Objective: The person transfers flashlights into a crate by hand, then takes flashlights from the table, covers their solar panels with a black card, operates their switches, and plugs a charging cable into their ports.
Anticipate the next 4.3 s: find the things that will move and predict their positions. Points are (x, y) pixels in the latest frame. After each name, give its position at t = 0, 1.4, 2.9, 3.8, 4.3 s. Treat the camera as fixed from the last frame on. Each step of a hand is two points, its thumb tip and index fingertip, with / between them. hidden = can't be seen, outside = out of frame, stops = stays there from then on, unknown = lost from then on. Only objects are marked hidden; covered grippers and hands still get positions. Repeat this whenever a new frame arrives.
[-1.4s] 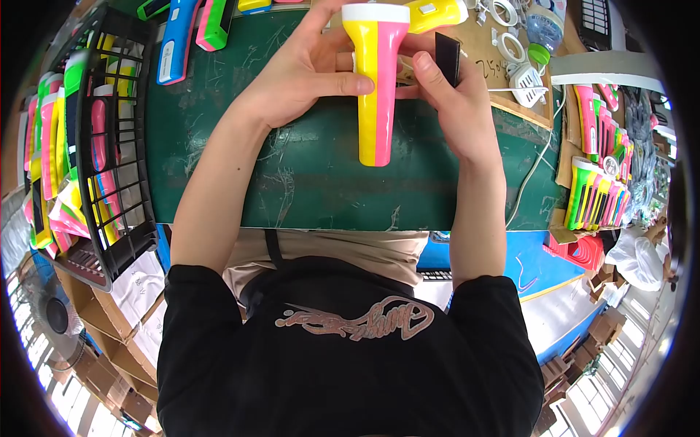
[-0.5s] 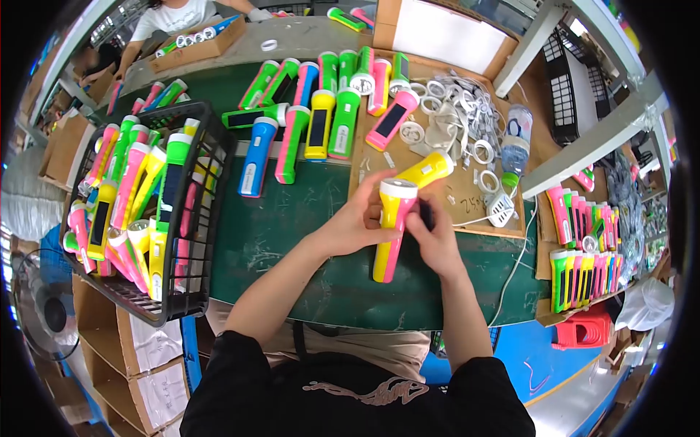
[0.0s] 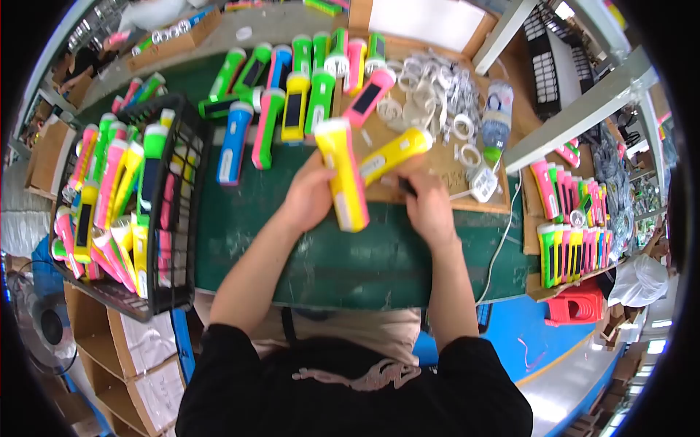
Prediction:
yellow and pink flashlight: (342, 175) (372, 184) (564, 181) hidden hidden
black card: (407, 187) (411, 202) hidden (411, 158) (369, 213)
yellow and pink flashlight: (392, 155) (392, 155) (413, 159) (375, 137) (221, 219)
white charging cable: (459, 196) (463, 193) (423, 192) stops
left hand: (340, 170)/(349, 148) (384, 210)/(365, 161) (366, 201)/(364, 201) (363, 183)/(343, 149) (227, 257)/(203, 216)
right hand: (407, 190)/(405, 178) (394, 201)/(405, 198) (583, 174)/(582, 176) (388, 156)/(399, 133) (350, 206)/(346, 196)

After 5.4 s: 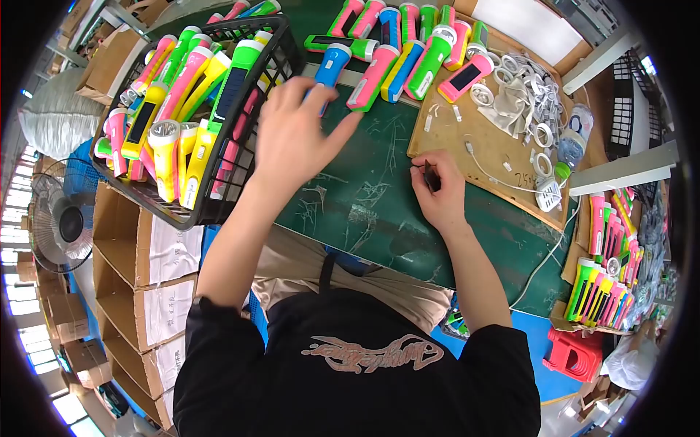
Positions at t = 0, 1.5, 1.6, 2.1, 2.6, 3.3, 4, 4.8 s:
bunch of blue, green and yellow flashlights: (372, 79) (342, 87) (344, 86) (340, 92) (338, 92) (242, 25) (127, 91) (130, 94)
left hand: (352, 121)/(331, 92) (374, 113)/(327, 74) (375, 113)/(328, 73) (380, 112)/(327, 84) (364, 118)/(320, 82) (236, 10)/(291, 6) (140, 95)/(117, 87) (133, 76)/(125, 78)

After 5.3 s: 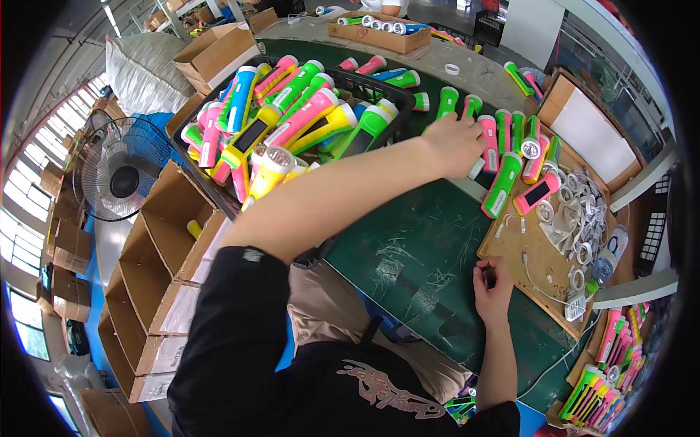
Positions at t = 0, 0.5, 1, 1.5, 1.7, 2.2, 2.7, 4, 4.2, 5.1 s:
green solar flashlight: (468, 162) (476, 121) (475, 126) (475, 126) (475, 126) (475, 126) (475, 126) hidden hidden hidden
pair of green and pink flashlights: (501, 185) (501, 185) (493, 184) (387, 103) (325, 109) (306, 112) (319, 157) stops
bunch of pink, blue and green flashlights: (495, 139) (495, 139) (495, 139) (495, 139) (495, 139) (495, 139) (495, 139) (479, 145) stops
left hand: (466, 161)/(472, 145) (479, 139)/(466, 121) (503, 201)/(484, 169) (396, 119)/(379, 80) (333, 122)/(309, 77) (312, 92)/(290, 63) (304, 65)/(295, 53) (509, 158)/(485, 114) (506, 162)/(488, 119) (502, 155)/(470, 114)

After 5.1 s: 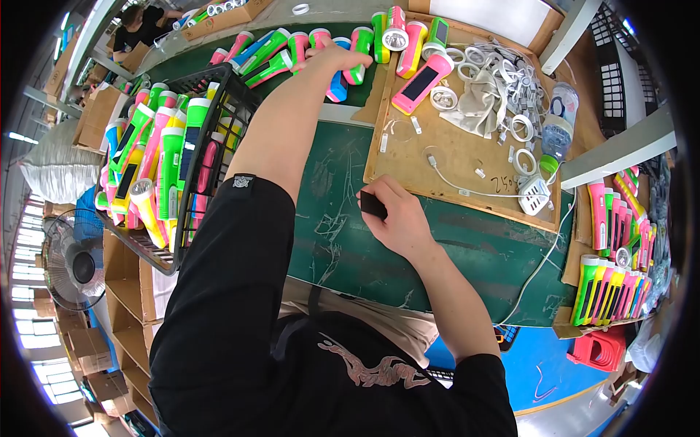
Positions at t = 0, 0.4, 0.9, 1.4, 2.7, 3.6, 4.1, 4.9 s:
black card: (373, 205) (373, 206) (374, 206) (373, 205) (367, 211) (372, 208) (152, 214) (124, 220)
bunch of pink, blue and green flashlights: (341, 63) (333, 74) (300, 61) (150, 103) (105, 214) (94, 203) (98, 226) (109, 231)
left hand: (368, 64)/(319, 42) (358, 81)/(315, 45) (316, 46)/(314, 45) (160, 97)/(146, 72) (120, 236)/(100, 207) (96, 201)/(90, 195) (111, 222)/(85, 218) (135, 237)/(94, 228)
right hand: (367, 215)/(367, 195) (365, 209)/(365, 195) (363, 205)/(366, 199) (361, 201)/(365, 197) (354, 211)/(355, 201) (359, 206)/(366, 204) (148, 226)/(141, 212) (126, 227)/(123, 213)

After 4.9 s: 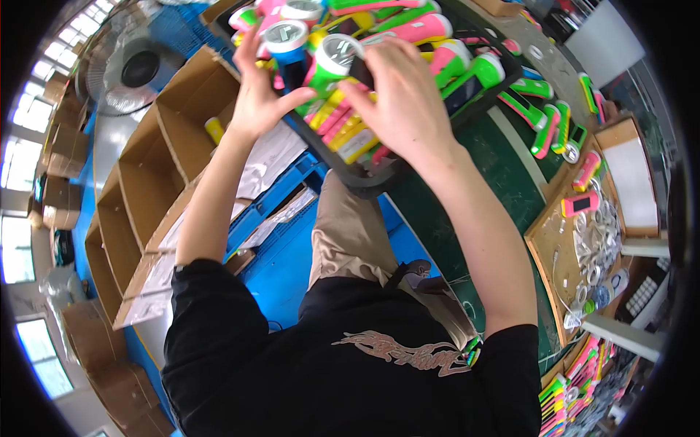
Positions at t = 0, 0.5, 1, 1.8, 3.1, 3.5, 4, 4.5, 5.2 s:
black card: (361, 73) hidden hidden hidden hidden hidden hidden (565, 265) hidden
green and pink flashlight: hidden hidden hidden hidden (466, 4) (551, 46) (551, 225) (566, 230) (564, 245)
left hand: (317, 95)/(254, 30) (356, 91)/(347, 51) (348, 91)/(348, 54) (336, 84)/(338, 53) (336, 83)/(343, 49) (329, 86)/(327, 52) (563, 221)/(562, 220) (578, 221)/(573, 233) (573, 237)/(572, 229)
right hand: (351, 82)/(370, 66) (477, 18)/(466, 10) (431, 24)/(431, 13) (438, 29)/(442, 24) outside (592, 66)/(579, 66) (547, 264)/(548, 255) (577, 263)/(572, 250) (558, 270)/(563, 263)

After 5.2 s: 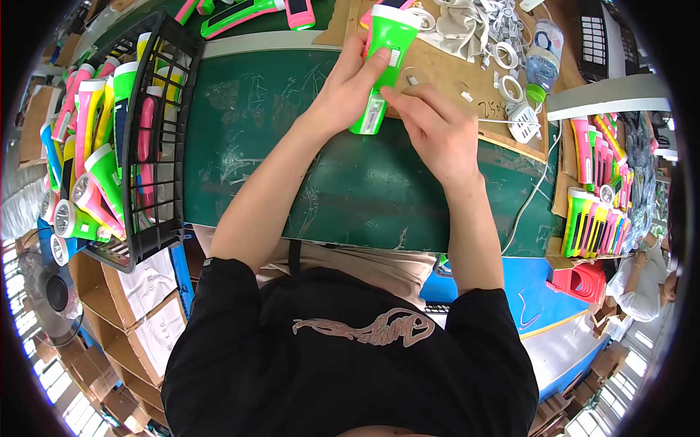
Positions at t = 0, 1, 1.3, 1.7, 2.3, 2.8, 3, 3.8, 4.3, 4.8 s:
black card: hidden (419, 104) (416, 108) (431, 87) (448, 89) (449, 91) (457, 95) (462, 96) (428, 115) (427, 116)
white charging cable: (493, 120) (493, 120) (493, 120) (493, 120) (512, 124) (514, 123) (513, 125) (513, 125) (510, 122) (508, 121)
green and pink flashlight: (382, 70) (384, 76) (380, 79) (372, 79) (369, 77) (373, 81) (382, 82) (405, 77) (408, 88) (416, 85)
left hand: (382, 49)/(384, 42) (376, 49)/(394, 48) (391, 51)/(397, 54) (377, 45)/(394, 72) (371, 45)/(388, 70) (382, 53)/(392, 71) (401, 65)/(394, 63) (417, 99)/(400, 45) (427, 98)/(402, 50) (428, 101)/(407, 49)
right hand: (407, 105)/(397, 93) (376, 105)/(403, 79) (379, 106)/(403, 87) (418, 89)/(434, 81) (439, 84)/(447, 78) (438, 82)/(446, 80) (443, 82)/(451, 82) (441, 80)/(455, 78) (425, 90)/(438, 82) (421, 94)/(446, 97)

